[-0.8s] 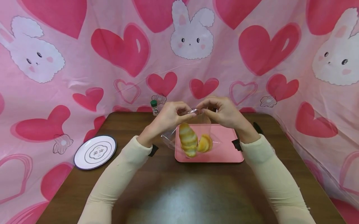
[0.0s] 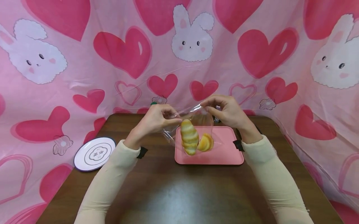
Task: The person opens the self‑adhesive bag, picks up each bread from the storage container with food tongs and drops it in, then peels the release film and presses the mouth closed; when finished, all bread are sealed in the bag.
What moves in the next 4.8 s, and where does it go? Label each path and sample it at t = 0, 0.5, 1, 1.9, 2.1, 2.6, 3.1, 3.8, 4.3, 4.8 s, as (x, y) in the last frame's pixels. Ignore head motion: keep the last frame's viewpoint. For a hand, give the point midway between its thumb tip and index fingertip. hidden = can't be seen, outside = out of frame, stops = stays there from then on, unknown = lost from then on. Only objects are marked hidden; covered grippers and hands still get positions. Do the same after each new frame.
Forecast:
clear plastic bag of bread: (192, 132) (194, 128) (193, 127) (188, 122) (182, 123) (167, 132) (153, 143) (153, 145) (155, 140) (155, 140)
left hand: (180, 121) (172, 120) (168, 117) (159, 108) (154, 108) (140, 114) (126, 124) (129, 124) (136, 117) (138, 116)
right hand: (204, 108) (209, 103) (213, 102) (211, 98) (207, 101) (193, 114) (180, 128) (174, 129) (184, 124) (189, 124)

